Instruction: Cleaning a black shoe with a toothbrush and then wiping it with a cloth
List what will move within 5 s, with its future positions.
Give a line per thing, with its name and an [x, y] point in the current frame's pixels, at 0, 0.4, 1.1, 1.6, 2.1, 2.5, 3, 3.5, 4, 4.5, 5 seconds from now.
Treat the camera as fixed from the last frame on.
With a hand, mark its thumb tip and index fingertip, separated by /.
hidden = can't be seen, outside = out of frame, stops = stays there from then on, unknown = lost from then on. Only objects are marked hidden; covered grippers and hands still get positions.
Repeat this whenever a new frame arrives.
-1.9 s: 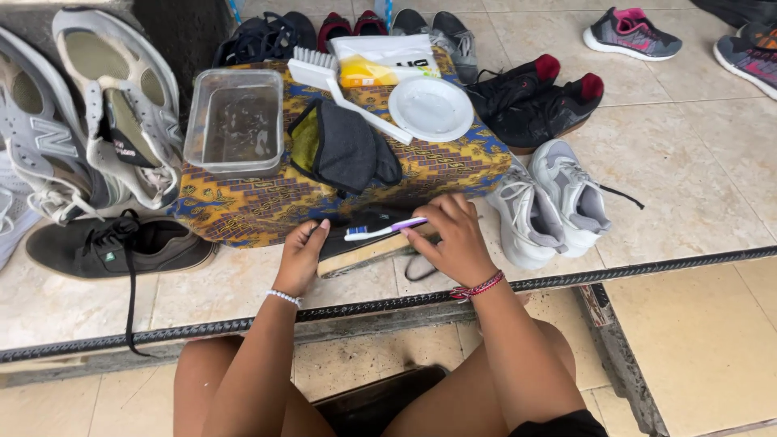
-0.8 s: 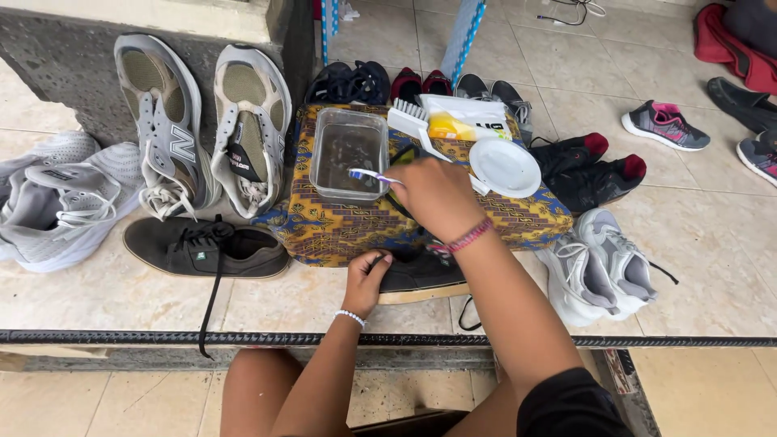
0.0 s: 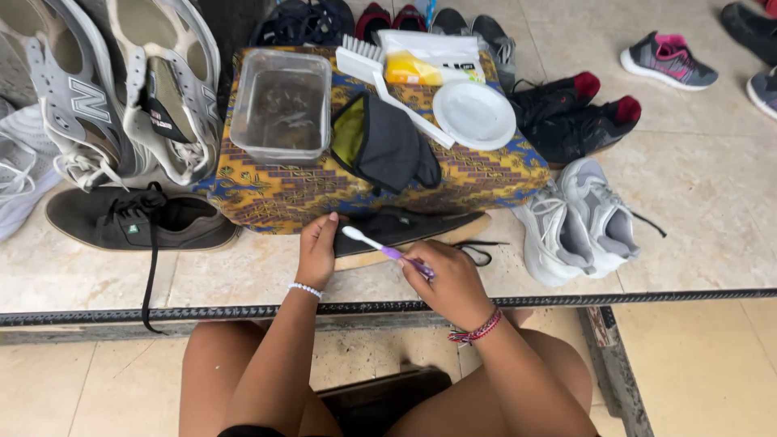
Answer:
purple and white toothbrush: [388, 251] [373, 264] [405, 235] [374, 257] [399, 254] [453, 231] [455, 229] [468, 222] [429, 240] [438, 224] [403, 242]
black shoe with tan sole: [401, 234] [403, 233] [407, 234] [406, 232] [412, 232] [419, 247] [423, 245] [417, 226] [412, 227] [415, 226] [408, 225]
left hand: [332, 216]/[347, 225] [330, 216]/[342, 229] [327, 217]/[342, 234] [333, 214]/[345, 235] [349, 218]/[349, 233] [369, 241]/[353, 243] [410, 252]/[389, 246] [390, 207]/[385, 209] [377, 194]/[377, 214] [376, 196]/[374, 220] [364, 203]/[370, 215]
right hand: [403, 266]/[407, 261] [399, 278]/[378, 270] [424, 262]/[406, 235] [396, 295]/[377, 260] [420, 285]/[407, 252] [470, 266]/[454, 227] [463, 259]/[456, 224] [478, 246]/[468, 213] [440, 269]/[423, 258] [448, 259]/[436, 212] [417, 263]/[397, 231]

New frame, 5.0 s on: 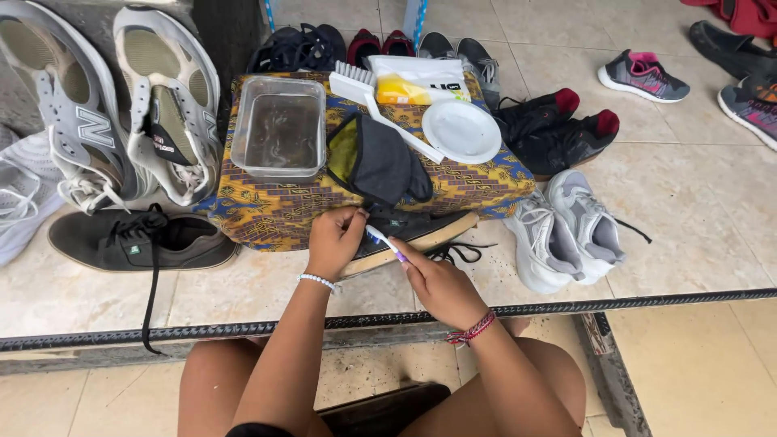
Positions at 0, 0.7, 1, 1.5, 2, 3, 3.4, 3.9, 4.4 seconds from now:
purple and white toothbrush: [396, 251] [325, 154] [288, 153] [380, 245] [392, 242] [422, 249] [452, 221] [416, 255] [394, 261]
black shoe with tan sole: [401, 235] [369, 251] [376, 261] [402, 271] [430, 262] [439, 245] [429, 244] stops
left hand: [358, 215]/[364, 228] [365, 248]/[343, 226] [365, 260]/[330, 237] [387, 271]/[336, 248] [389, 273]/[361, 233] [385, 255]/[377, 208] [387, 262]/[360, 210] [377, 255]/[371, 227] [373, 261]/[370, 226]
right hand: [410, 270]/[390, 241] [347, 175]/[329, 152] [303, 153]/[295, 147] [399, 255]/[385, 241] [408, 253]/[394, 238] [440, 260]/[427, 251] [465, 234]/[457, 223] [427, 264]/[423, 258] [407, 273]/[406, 273]

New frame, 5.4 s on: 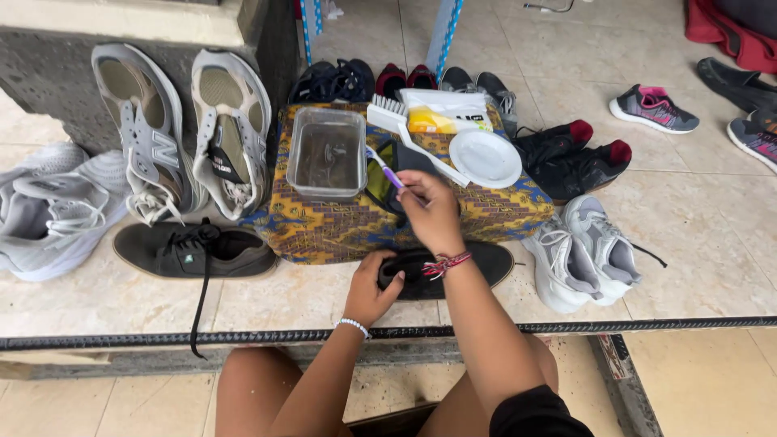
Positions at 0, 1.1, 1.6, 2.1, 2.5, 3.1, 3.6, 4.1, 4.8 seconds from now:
purple and white toothbrush: [388, 172] [420, 241] [400, 274] [406, 191] [386, 156] [401, 177] stops
black shoe with tan sole: [439, 269] [447, 270] [465, 280] stops
grey and green cloth: [398, 176] [491, 167] [537, 234] [473, 255] [458, 259] [501, 266] [463, 288] [489, 208] [427, 287]
left hand: [401, 272]/[396, 256] [411, 284]/[403, 252] [406, 269]/[402, 258] [406, 221]/[417, 202] [438, 203]/[415, 173] [459, 310]/[464, 276] [453, 287]/[456, 288] [453, 174]/[435, 190] [433, 271]/[434, 245]
right hand: [403, 192]/[398, 175] [533, 160]/[527, 166] [583, 226]/[572, 226] [492, 230]/[490, 237] [478, 247]/[471, 258] [543, 264]/[518, 238] [504, 259]/[498, 231] [601, 199]/[586, 205] [434, 277]/[440, 251]

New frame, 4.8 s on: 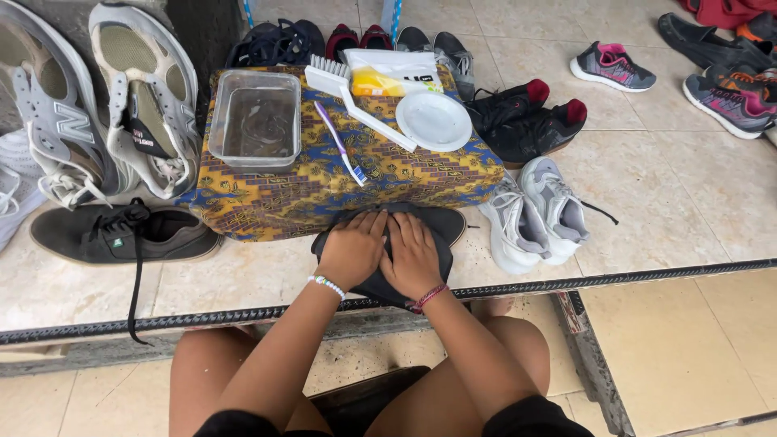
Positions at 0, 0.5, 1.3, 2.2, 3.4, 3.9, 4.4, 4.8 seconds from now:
black shoe with tan sole: [419, 226] [419, 226] [419, 226] [419, 226] [419, 226] [399, 246] [381, 238] [373, 241]
grey and green cloth: [384, 257] [393, 258] [379, 244] [379, 246] [379, 234] [387, 242] stops
left hand: [383, 241]/[383, 214] [372, 234]/[363, 217] [342, 215]/[340, 215] [361, 228]/[360, 224] [307, 199]/[305, 190] [375, 242]/[368, 222] [382, 249]/[364, 220] [384, 246]/[368, 223]
right hand: [382, 247]/[388, 219] [426, 230]/[443, 204] [402, 262]/[389, 222] [374, 255]/[404, 212] [456, 225]/[456, 215] [408, 242]/[418, 214] [403, 228]/[408, 215] [408, 246]/[403, 212]

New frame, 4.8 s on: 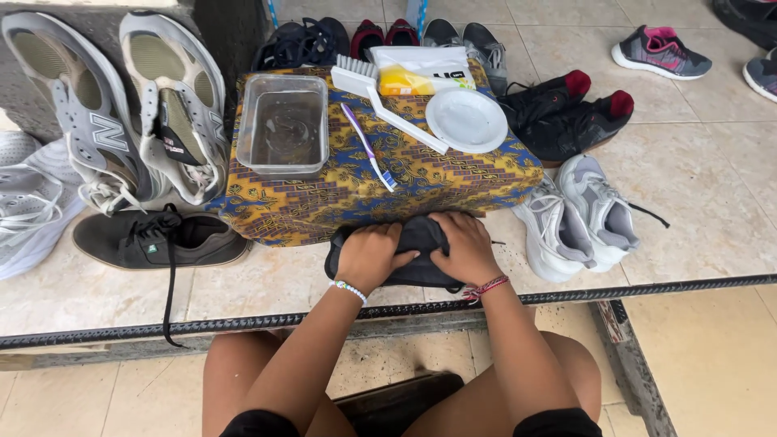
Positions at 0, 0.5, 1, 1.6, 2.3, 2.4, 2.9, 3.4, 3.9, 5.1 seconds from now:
black shoe with tan sole: [407, 257] [406, 254] [404, 260] [409, 260] [413, 269] [415, 270] [409, 262] [410, 265] [408, 268] [405, 283]
grey and green cloth: [410, 250] [408, 248] [408, 250] [413, 249] [419, 255] [417, 257] [413, 245] [414, 246] [415, 250] [388, 258]
left hand: [413, 253]/[396, 229] [404, 261]/[402, 223] [398, 234]/[398, 222] [402, 237]/[391, 223] [404, 250]/[392, 239] [400, 257]/[394, 242] [396, 249]/[394, 226] [400, 250]/[401, 232] [392, 252]/[399, 234] [358, 296]/[340, 274]
right hand: [438, 252]/[432, 217] [427, 230]/[424, 215] [432, 250]/[422, 216] [433, 236]/[420, 215] [439, 247]/[431, 231] [430, 260]/[422, 233] [422, 235]/[418, 228] [429, 243]/[424, 233] [424, 249]/[417, 236] [421, 260]/[424, 257]

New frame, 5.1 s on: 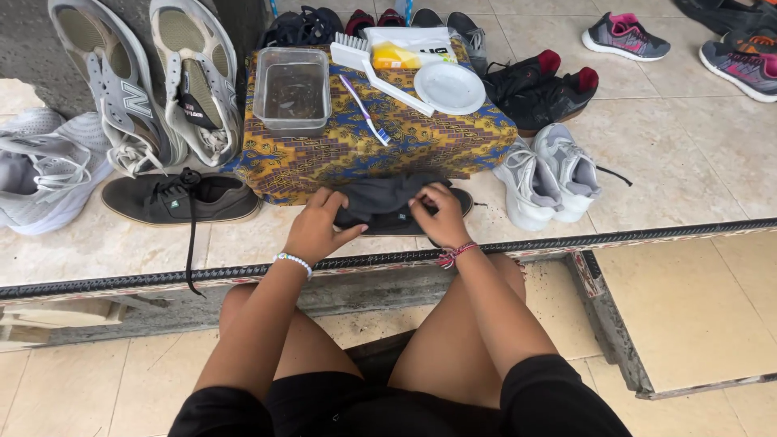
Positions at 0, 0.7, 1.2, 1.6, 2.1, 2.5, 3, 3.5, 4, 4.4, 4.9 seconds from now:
grey and green cloth: [384, 199] [396, 195] [386, 228] [391, 225] [393, 233] stops
left hand: [359, 229]/[343, 211] [349, 187]/[344, 187] [378, 197]/[375, 180] [390, 200]/[371, 179] [388, 211]/[383, 188] [386, 202]/[385, 191] [390, 201]/[386, 185] [392, 204]/[385, 170] [391, 199]/[390, 176] [396, 206]/[372, 189] [391, 199]/[400, 188]
right hand: [412, 203]/[415, 201] [449, 179]/[436, 181] [389, 202]/[387, 182] [393, 197]/[387, 185] [400, 202]/[399, 192] [397, 206]/[401, 189] [402, 203]/[409, 191] [401, 202]/[417, 183] [404, 200]/[423, 193] [399, 200]/[419, 184] [406, 204]/[410, 190]

